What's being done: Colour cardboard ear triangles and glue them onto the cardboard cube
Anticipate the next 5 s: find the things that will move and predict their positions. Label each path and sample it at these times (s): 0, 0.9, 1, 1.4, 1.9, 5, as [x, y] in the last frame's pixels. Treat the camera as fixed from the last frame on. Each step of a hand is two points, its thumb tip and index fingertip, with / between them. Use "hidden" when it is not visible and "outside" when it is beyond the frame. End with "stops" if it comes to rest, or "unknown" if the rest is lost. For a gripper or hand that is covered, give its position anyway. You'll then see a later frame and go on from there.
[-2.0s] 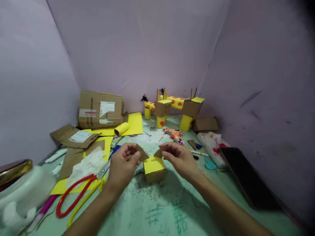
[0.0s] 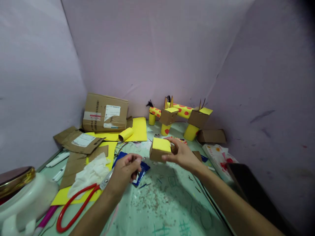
small cardboard cube with yellow top: [160, 149] [153, 145] stops
brown cardboard ear triangle: hidden [164, 200] [165, 200] [164, 203] [164, 205] [154, 180]
brown cardboard ear triangle: hidden [174, 197] [175, 197] [174, 198] [173, 204] [172, 178]
left hand: [144, 158]/[142, 160] [159, 204]/[168, 187] [160, 203]/[167, 185] [157, 212]/[161, 196] [159, 214]/[164, 199] [145, 185]/[149, 184]
right hand: [161, 160]/[161, 142] [181, 207]/[169, 179] [184, 208]/[172, 181] [182, 207]/[174, 194] [178, 215]/[175, 205] [183, 185]/[176, 182]

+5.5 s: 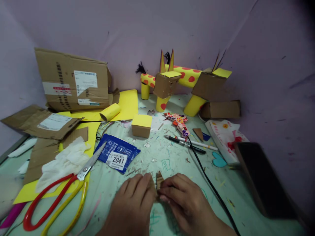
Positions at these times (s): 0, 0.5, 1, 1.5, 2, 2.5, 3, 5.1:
brown cardboard ear triangle: [144, 177] [147, 181] [150, 183] [151, 184] [151, 185] [152, 194] [150, 191] hidden
brown cardboard ear triangle: [159, 180] [158, 182] [162, 185] [157, 188] [165, 201] [170, 198] [169, 196] hidden
left hand: [146, 198]/[155, 188] [145, 201]/[158, 188] [143, 208]/[159, 189] [150, 197]/[156, 190] [151, 203]/[159, 200] [144, 197]/[155, 199] outside/[175, 214] [124, 177]/[110, 204]
right hand: [165, 193]/[157, 195] [164, 184]/[154, 171] [171, 183]/[164, 170] [166, 194]/[166, 193] [172, 191]/[171, 201] [170, 199]/[169, 193] [179, 205]/[169, 201] unknown

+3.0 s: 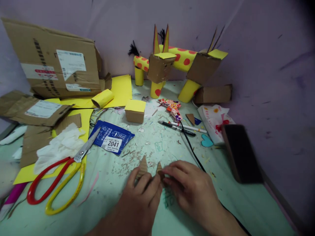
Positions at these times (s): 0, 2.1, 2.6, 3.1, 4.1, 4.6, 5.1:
white marker with red tip: [193, 128] [193, 128] [193, 128] [193, 128] [159, 170] [161, 185] [184, 158]
left hand: [164, 207]/[165, 185] [118, 157]/[105, 178] unknown

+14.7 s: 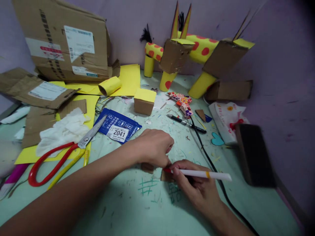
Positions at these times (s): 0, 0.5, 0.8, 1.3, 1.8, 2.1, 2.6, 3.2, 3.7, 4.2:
white marker with red tip: [198, 174] [202, 181] [200, 183] [199, 183] [199, 180] [199, 181] [201, 178] [219, 190] [204, 203] [204, 200]
right hand: [173, 169]/[170, 176] [174, 173]/[170, 177] [173, 177]/[168, 181] [173, 177]/[167, 180] [173, 176]/[167, 181] [173, 177]/[168, 182] [176, 174]/[171, 181] [186, 182]/[184, 185] [179, 191]/[173, 192] [179, 189]/[174, 190]

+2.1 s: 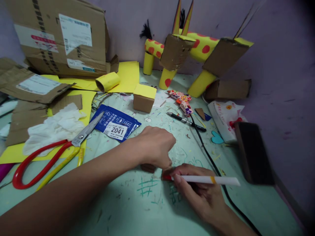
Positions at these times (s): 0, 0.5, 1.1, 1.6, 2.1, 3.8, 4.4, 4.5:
brown cardboard ear triangle: [167, 174] [167, 173] [168, 173] [168, 173] [168, 172] [170, 167] stops
white marker with red tip: [202, 179] [205, 176] [223, 188] [209, 203] [208, 200] [219, 171] [217, 173] [221, 174]
left hand: [170, 162]/[165, 152] [169, 161]/[165, 152] [169, 161]/[165, 152] [169, 160]/[165, 151] [169, 161]/[164, 151] [155, 173]/[163, 166] [167, 170]/[172, 155] [160, 164]/[169, 157]
right hand: [175, 176]/[170, 182] [178, 172]/[173, 180] [189, 181]/[186, 184] [181, 191]/[175, 192] [181, 189]/[176, 189] [193, 162]/[187, 165] [190, 166]/[185, 167] [192, 164]/[188, 164]

